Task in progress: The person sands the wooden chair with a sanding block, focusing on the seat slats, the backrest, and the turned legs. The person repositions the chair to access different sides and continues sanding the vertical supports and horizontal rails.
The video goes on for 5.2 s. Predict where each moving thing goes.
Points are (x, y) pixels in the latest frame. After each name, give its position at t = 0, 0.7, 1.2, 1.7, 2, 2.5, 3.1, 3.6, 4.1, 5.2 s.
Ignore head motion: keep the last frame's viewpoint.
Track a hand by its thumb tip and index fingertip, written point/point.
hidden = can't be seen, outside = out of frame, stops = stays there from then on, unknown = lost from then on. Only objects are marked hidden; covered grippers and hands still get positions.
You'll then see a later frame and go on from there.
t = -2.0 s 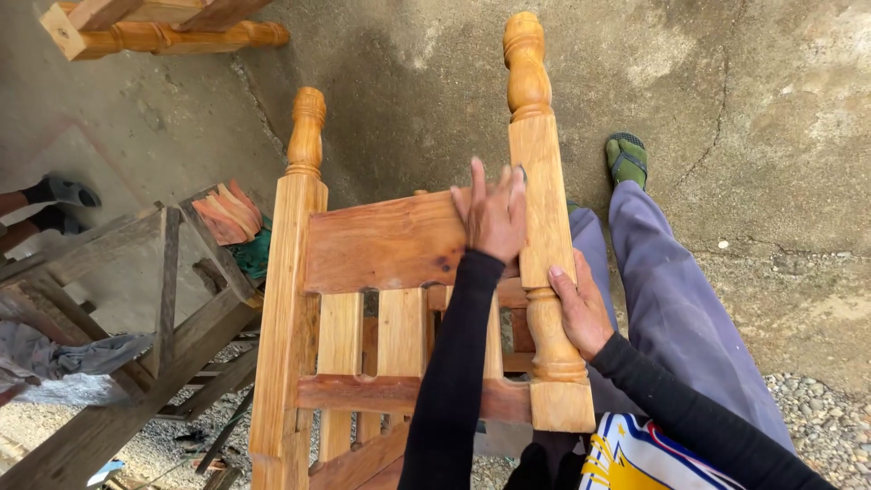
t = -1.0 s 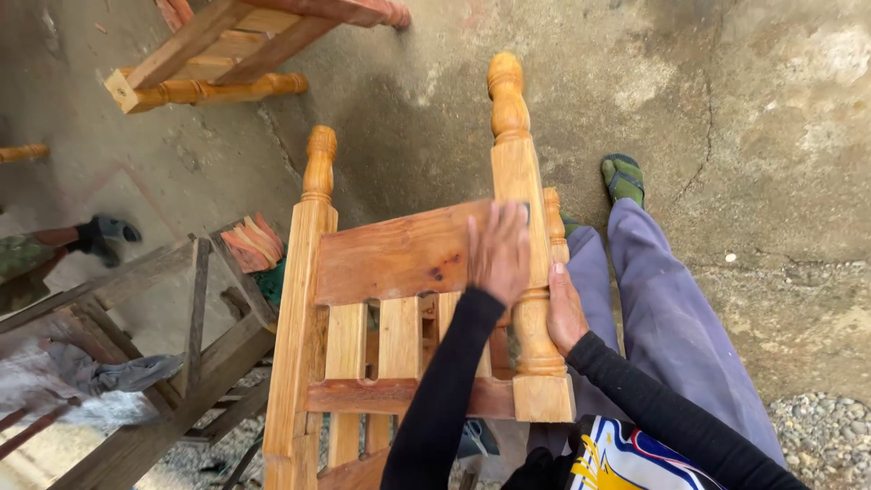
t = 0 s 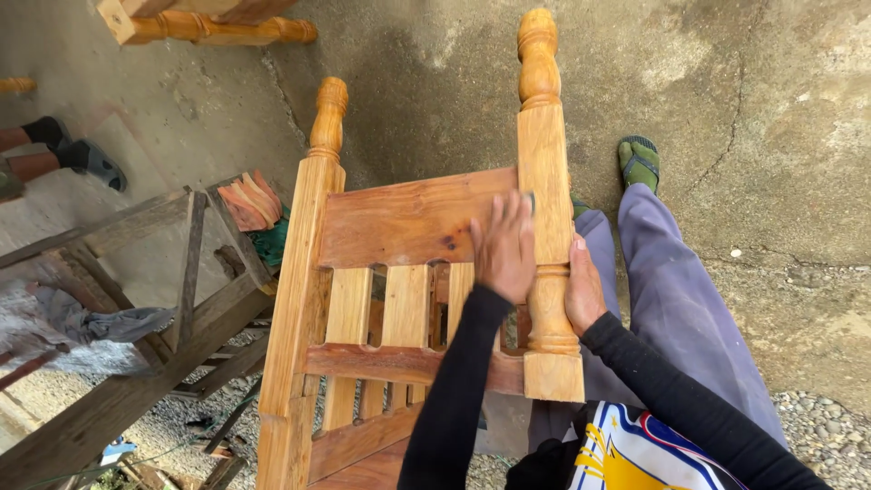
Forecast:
small dark sandpaper piece: (528, 203) (528, 219) (529, 246) (545, 173) (551, 153) (542, 180) (533, 184) (531, 197) (542, 157) (535, 216)
left hand: (527, 222)/(523, 195) (532, 246)/(524, 215) (531, 262)/(526, 231) (548, 199)/(550, 167) (553, 175)/(554, 150) (548, 205)/(555, 176) (537, 200)/(526, 171) (540, 219)/(534, 190) (545, 183)/(539, 159) (541, 250)/(536, 220)
right hand: (582, 242)/(562, 227) (583, 234)/(558, 223) (583, 241)/(566, 229) (585, 241)/(564, 231) (584, 243)/(569, 227) (584, 245)/(570, 230) (594, 245)/(576, 229) stops

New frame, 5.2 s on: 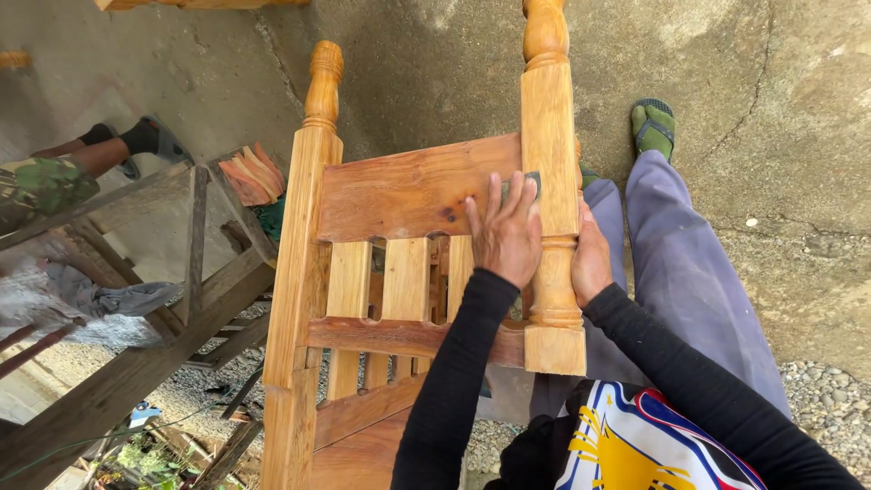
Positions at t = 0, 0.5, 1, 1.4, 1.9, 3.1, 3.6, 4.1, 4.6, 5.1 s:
small dark sandpaper piece: (528, 186) (561, 188) (556, 129) (557, 68) (552, 78) (479, 189) (470, 191) (562, 132) (562, 105) (575, 64)
wooden chair with turned legs: (412, 245) (411, 238) (408, 247) (407, 249) (410, 249) (426, 237) (432, 246) (432, 223) (436, 231) (445, 232)
left hand: (535, 221)/(529, 191) (557, 218)/(557, 186) (559, 157)/(555, 121) (556, 94)/(551, 72) (553, 94)/(549, 75) (488, 213)/(479, 192) (482, 212)/(468, 192) (593, 148)/(559, 127) (591, 110)/(565, 101) (599, 75)/(584, 68)
right hand: (591, 214)/(572, 194) (587, 205)/(564, 189) (585, 216)/(561, 209) (588, 215)/(568, 204) (593, 214)/(572, 200) (520, 105)/(525, 54) (558, 233)/(549, 227) (560, 66)/(545, 64) (559, 58)/(554, 66) (568, 46)/(557, 53)

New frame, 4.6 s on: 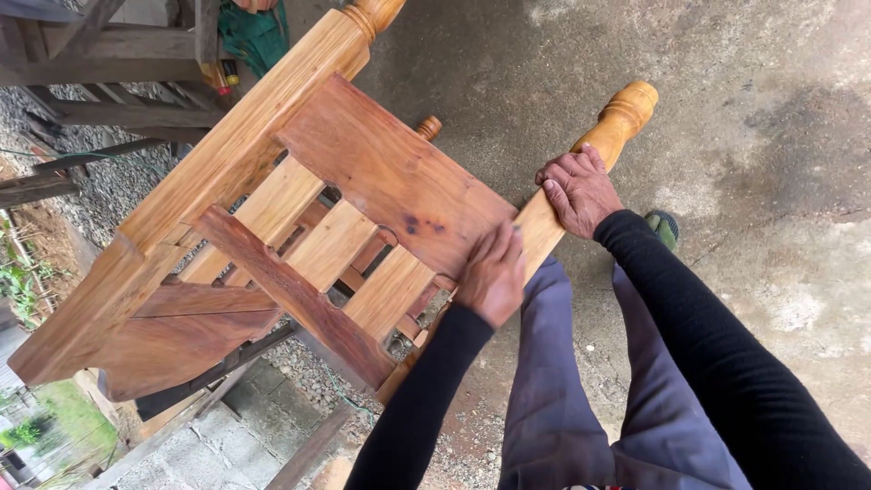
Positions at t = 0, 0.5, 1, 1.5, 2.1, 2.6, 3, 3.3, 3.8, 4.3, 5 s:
small dark sandpaper piece: (514, 229) (550, 205) (576, 173) (552, 230) (497, 314) (482, 288) (477, 285) (427, 319) (465, 278) (480, 263) (439, 321)
wooden chair with turned legs: (347, 218) (354, 228) (366, 238) (363, 269) (363, 269) (363, 269) (380, 269) (388, 279) (386, 284) (388, 283) (388, 290)
left hand: (526, 255)/(519, 227) (555, 233)/(553, 213) (584, 211)/(575, 187) (564, 261)/(550, 232) (513, 329)/(491, 318) (472, 331)/(474, 313) (359, 407)/(370, 402) (356, 396)/(368, 397) stops
right hand: (547, 186)/(541, 182) (560, 184)/(551, 174) (587, 173)/(579, 163) (631, 169)/(619, 149) (605, 208)/(589, 190) (499, 294)/(476, 288) (490, 282)/(465, 283) (436, 317)/(428, 315) (477, 270)/(466, 275) (487, 263)/(476, 263) (447, 322)/(436, 319)

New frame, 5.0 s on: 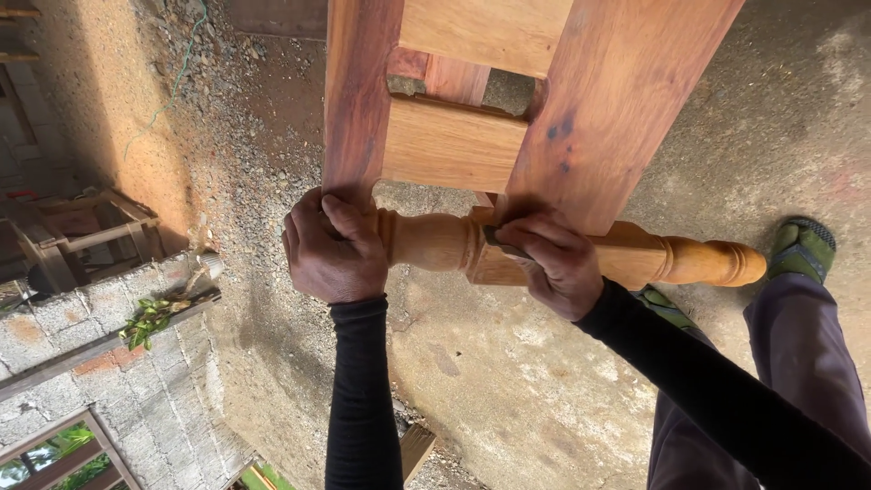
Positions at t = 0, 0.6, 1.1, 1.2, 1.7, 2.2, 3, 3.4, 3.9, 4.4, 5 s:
small dark sandpaper piece: (501, 241) (595, 249) (505, 279) (497, 263) (471, 267) (440, 231) (448, 237) (449, 245) (441, 223) (439, 235) (430, 227)
wooden chair with turned legs: (490, 109) (485, 109) (479, 123) (481, 122) (483, 115) (481, 93) (474, 106) (471, 106) (463, 117) (458, 120) (455, 129)
left hand: (328, 195)/(326, 191) (319, 200)/(317, 196) (311, 211)/(305, 208) (311, 215)/(305, 211) (314, 222)/(307, 215) (311, 218)/(306, 212) (310, 214)/(307, 207) (313, 215)/(307, 207) (297, 214)/(299, 204) (302, 217)/(301, 210) (300, 218)/(300, 211)
right hand: (504, 252)/(503, 238) (609, 258)/(599, 251) (504, 278)/(503, 267) (511, 276)/(505, 259) (469, 280)/(457, 250) (444, 243)/(449, 231) (445, 247)/(456, 231) (443, 245)/(449, 231) (441, 228)/(455, 232) (442, 246)/(455, 229) (432, 237)/(445, 221)

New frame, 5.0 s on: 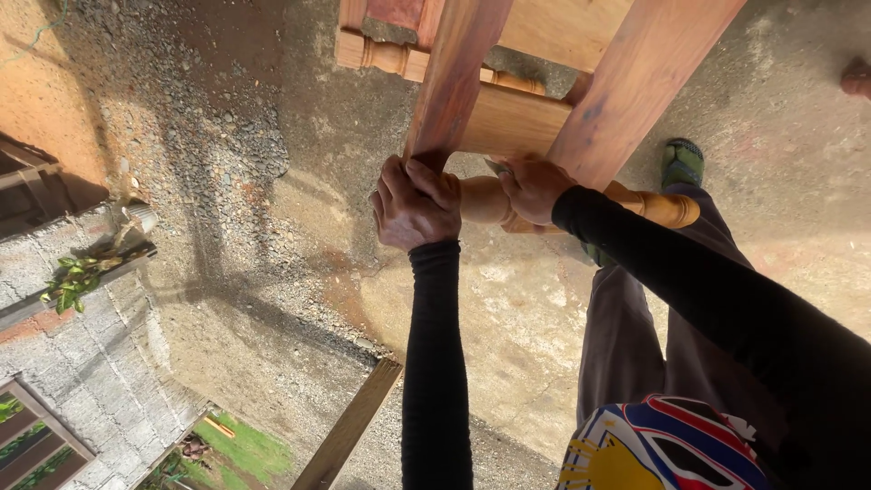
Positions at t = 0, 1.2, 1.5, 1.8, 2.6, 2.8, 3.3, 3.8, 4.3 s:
small dark sandpaper piece: (495, 167) (510, 184) (505, 184) (493, 172) (508, 181) (486, 160) (513, 179) (612, 191) (548, 213)
wooden chair with turned legs: (538, 75) (543, 73) (541, 69) (537, 60) (531, 65) (530, 72) (525, 78) (556, 58) (551, 68)
left hand: (413, 160)/(397, 155) (414, 158)/(393, 154) (406, 159)/(392, 157) (404, 156)/(388, 154) (409, 147)/(381, 145) (408, 146)/(382, 145) (407, 147)/(377, 145) (420, 134)/(391, 134) (444, 137)/(407, 141)
right hand: (505, 175)/(504, 161) (514, 190)/(508, 171) (514, 183)/(501, 166) (505, 185)/(499, 166) (514, 184)/(496, 162) (500, 171)/(490, 160) (517, 187)/(497, 163) (629, 206)/(612, 179) (564, 223)/(538, 205)

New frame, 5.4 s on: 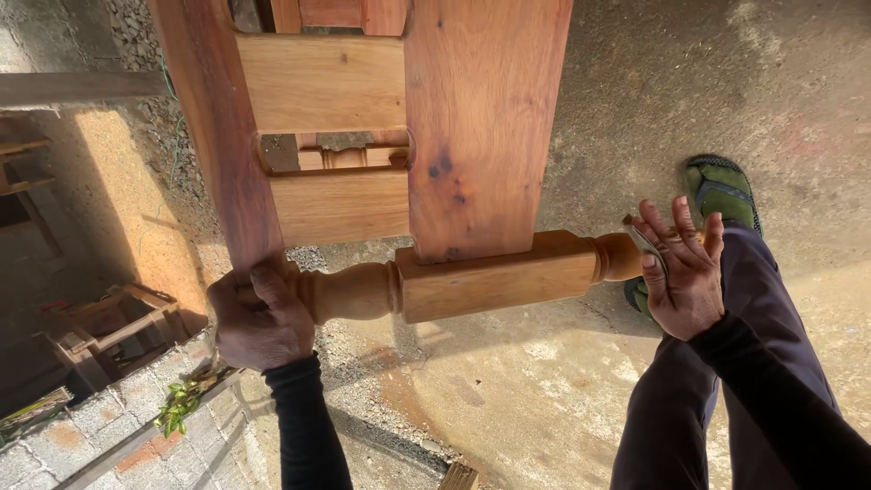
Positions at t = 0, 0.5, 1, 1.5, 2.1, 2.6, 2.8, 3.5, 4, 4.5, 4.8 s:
small dark sandpaper piece: (645, 245) (549, 243) (535, 219) (534, 232) (541, 234) (527, 226) (524, 239) (530, 234) (534, 231) (525, 214) (596, 188)
wooden chair with turned legs: (381, 143) (363, 143) (354, 148) (373, 142) (374, 156) (357, 165) (364, 161) (361, 151) (362, 147) stops
left hand: (258, 267)/(246, 280) (250, 272)/(237, 289) (233, 277)/(232, 285) (248, 261)/(239, 273) (244, 263)/(238, 270) (235, 265)/(229, 272) (242, 260)/(234, 271) (237, 257)/(230, 266) (241, 255)/(232, 265) (246, 250)/(239, 264) (252, 247)/(244, 260)
right hand: (626, 264)/(605, 237) (559, 243)/(538, 224) (543, 228)/(542, 243) (539, 247)/(530, 241) (541, 235)/(540, 244) (524, 240)/(526, 242) (527, 252)/(527, 243) (539, 244)/(533, 241) (544, 240)/(530, 220) (534, 222)/(518, 217) (604, 190)/(588, 185)

